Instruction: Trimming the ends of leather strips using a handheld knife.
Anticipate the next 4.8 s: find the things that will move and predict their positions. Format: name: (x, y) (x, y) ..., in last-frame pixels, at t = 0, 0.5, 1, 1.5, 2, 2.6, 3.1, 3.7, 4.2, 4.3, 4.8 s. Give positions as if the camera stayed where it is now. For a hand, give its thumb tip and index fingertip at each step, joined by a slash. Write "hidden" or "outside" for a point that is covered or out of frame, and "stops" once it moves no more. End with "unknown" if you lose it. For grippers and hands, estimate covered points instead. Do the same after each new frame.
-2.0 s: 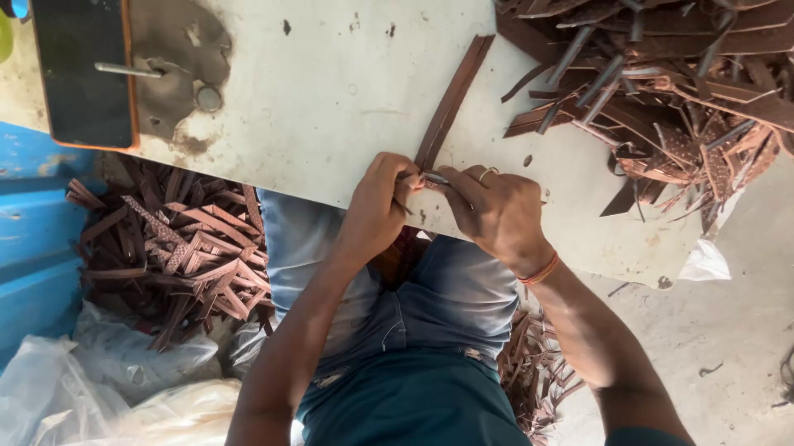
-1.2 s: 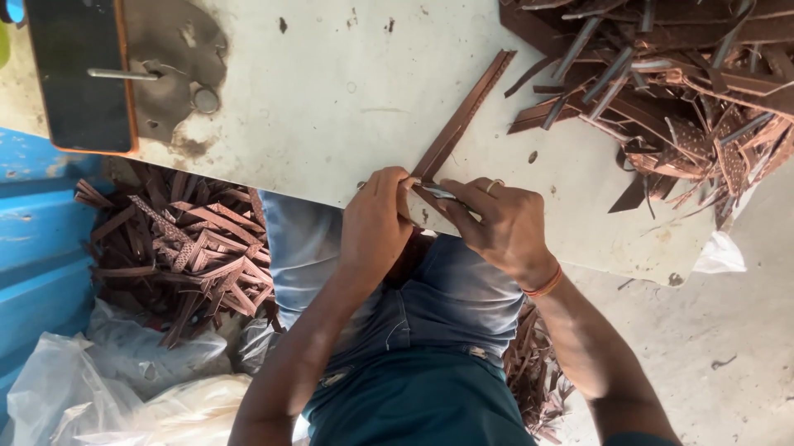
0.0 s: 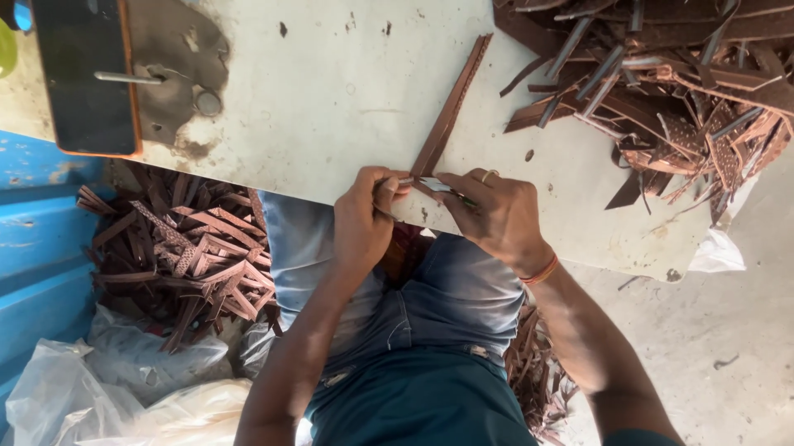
small metal trimming knife with green handle: (440, 187) (437, 188) (428, 182) (418, 184) (413, 188) (412, 189) (409, 185) (412, 181) (419, 167) (431, 173) (369, 219)
V-shaped brown leather strip: (442, 129) (441, 131) (441, 124) (428, 126) (425, 130) (416, 121) (413, 122) (413, 119) (428, 107) (431, 107) (324, 158)
thin leather offcut: (378, 198) (369, 195) (368, 194) (369, 183) (350, 197) (350, 196) (347, 197) (349, 196) (342, 258) (364, 253) hidden
left hand: (395, 178)/(395, 178) (389, 177)/(393, 179) (389, 180)/(392, 178) (390, 192)/(388, 184) (365, 186)/(374, 183) (366, 184)/(374, 180) (366, 184)/(372, 179) (366, 184)/(372, 180) (370, 246)/(380, 246) (369, 247)/(377, 245) (387, 235)/(376, 202)
right hand: (441, 191)/(440, 178) (433, 193)/(435, 180) (426, 186)/(434, 179) (420, 189)/(420, 174) (422, 193)/(420, 180) (416, 196)/(415, 178) (415, 193)/(414, 180) (412, 188)/(413, 172) (420, 170)/(416, 164) (424, 180)/(427, 161) (363, 231)/(354, 193)

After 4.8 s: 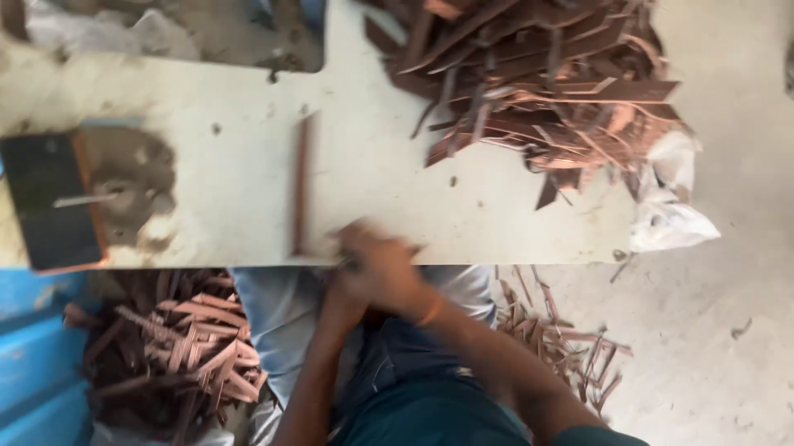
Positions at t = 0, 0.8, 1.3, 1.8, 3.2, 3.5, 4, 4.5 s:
small metal trimming knife with green handle: (349, 256) (598, 174) (534, 145) (428, 198) (412, 248) (426, 244) (431, 238) (440, 230)
V-shaped brown leather strip: (301, 208) (182, 300) hidden hidden hidden hidden hidden hidden
V-shaped brown leather strip: hidden hidden (514, 105) (371, 196) (340, 229) (394, 177) (393, 173) (400, 175)
left hand: (376, 271)/(362, 242) (198, 328)/(175, 333) (312, 288)/(308, 278) (357, 231)/(353, 214) (349, 255)/(357, 243) (375, 225)/(380, 211) (386, 214)/(376, 215) (381, 216)/(375, 215)
right hand: (345, 269)/(332, 235) (622, 150)/(604, 144) (541, 111)/(532, 94) (411, 191)/(410, 169) (380, 246)/(373, 221) (433, 248)/(419, 228) (436, 240)/(430, 225) (427, 229)/(428, 212)

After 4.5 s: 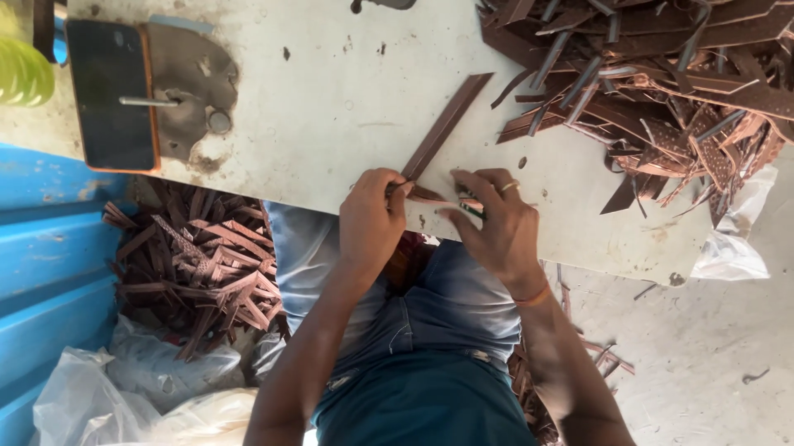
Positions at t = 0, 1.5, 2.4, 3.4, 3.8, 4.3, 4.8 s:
small metal trimming knife with green handle: (466, 206) (427, 192) (423, 191) (424, 188) (441, 190) (437, 187) (423, 185)
right hand: (452, 203)/(456, 186) (430, 200)/(438, 186) (428, 195)/(430, 186) (433, 194)/(432, 183) (441, 192)/(441, 181) (434, 185)/(438, 178) (428, 187)/(423, 179)

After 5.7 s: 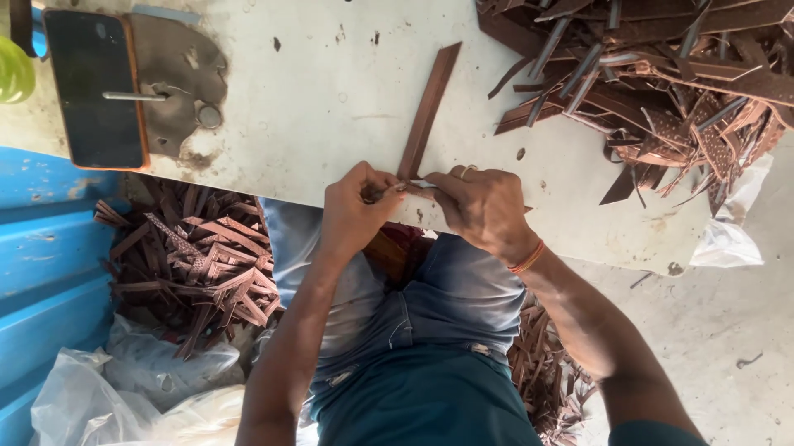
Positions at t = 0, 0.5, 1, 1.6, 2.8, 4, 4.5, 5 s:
small metal trimming knife with green handle: (423, 185) (419, 187) (417, 189) (411, 192) (427, 201) (756, 105) (706, 101) (709, 153)
V-shaped brown leather strip: (422, 126) (417, 126) (406, 129) (406, 131) (411, 130) hidden hidden hidden
V-shaped brown leather strip: hidden hidden hidden hidden hidden outside (738, 90) (692, 109)
left hand: (399, 193)/(384, 194) (399, 194)/(388, 191) (402, 189)/(387, 188) (390, 193)/(388, 189) (376, 260)/(371, 238) (409, 239)/(408, 232) (408, 261)/(397, 248) (409, 258)/(401, 248)
right hand: (431, 187)/(429, 178) (422, 193)/(422, 180) (419, 193)/(420, 182) (416, 196)/(417, 185) (423, 205)/(413, 174) (760, 78)/(783, 51) (727, 85)/(713, 57) (696, 144)/(700, 120)

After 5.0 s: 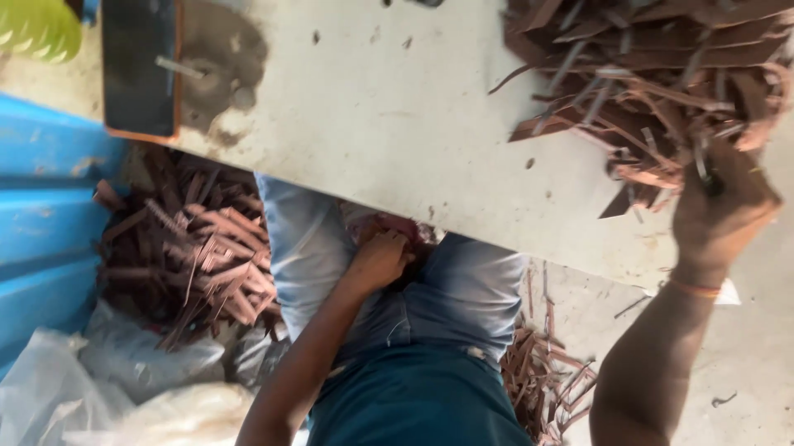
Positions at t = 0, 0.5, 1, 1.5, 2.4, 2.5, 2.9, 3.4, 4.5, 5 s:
small metal trimming knife with green handle: (707, 171) (658, 157) (587, 243) (473, 201) (471, 190) (459, 190) (445, 203) (459, 212) (446, 196) (437, 192)
V-shaped brown leather strip: (695, 130) (650, 109) (501, 214) (402, 153) (434, 127) (442, 133) (435, 132) (447, 146) (441, 137) (437, 135)
left hand: (410, 257)/(403, 247) (414, 257)/(406, 243) (418, 257)/(402, 219) (403, 191)/(381, 193) (419, 178)/(407, 163) (420, 178)/(415, 164) (410, 162)/(405, 164) (420, 179)/(412, 178) (419, 186)/(417, 182) (419, 194)/(417, 188)
right hand: (696, 162)/(701, 141) (654, 138)/(651, 139) (553, 210)/(543, 205) (456, 194)/(459, 173) (448, 181)/(451, 176) (436, 182)/(437, 176) (441, 200)/(444, 184) (435, 211)/(453, 183) (444, 198)/(451, 187) (443, 196)/(445, 187)

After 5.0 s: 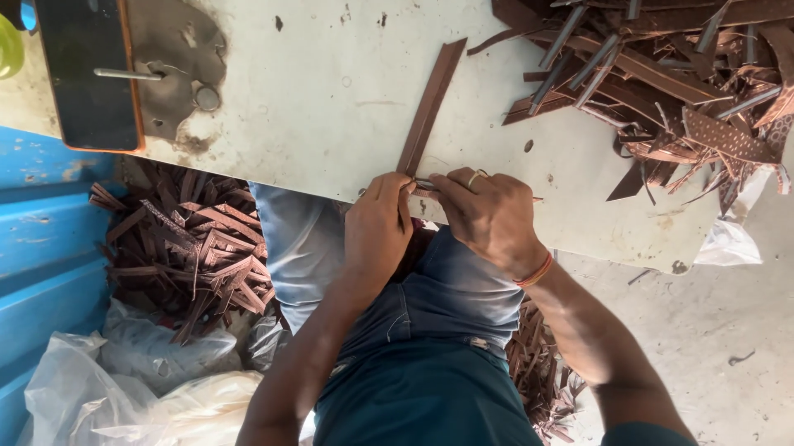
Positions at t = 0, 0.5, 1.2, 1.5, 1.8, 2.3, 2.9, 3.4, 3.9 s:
left hand: (407, 189)/(406, 182) (402, 179)/(400, 179) (399, 182)/(395, 180) (400, 181)/(395, 180) (399, 182)/(396, 180) (389, 180)/(392, 180) (387, 181)/(391, 182) (396, 181)/(396, 181) (398, 183)/(395, 182)

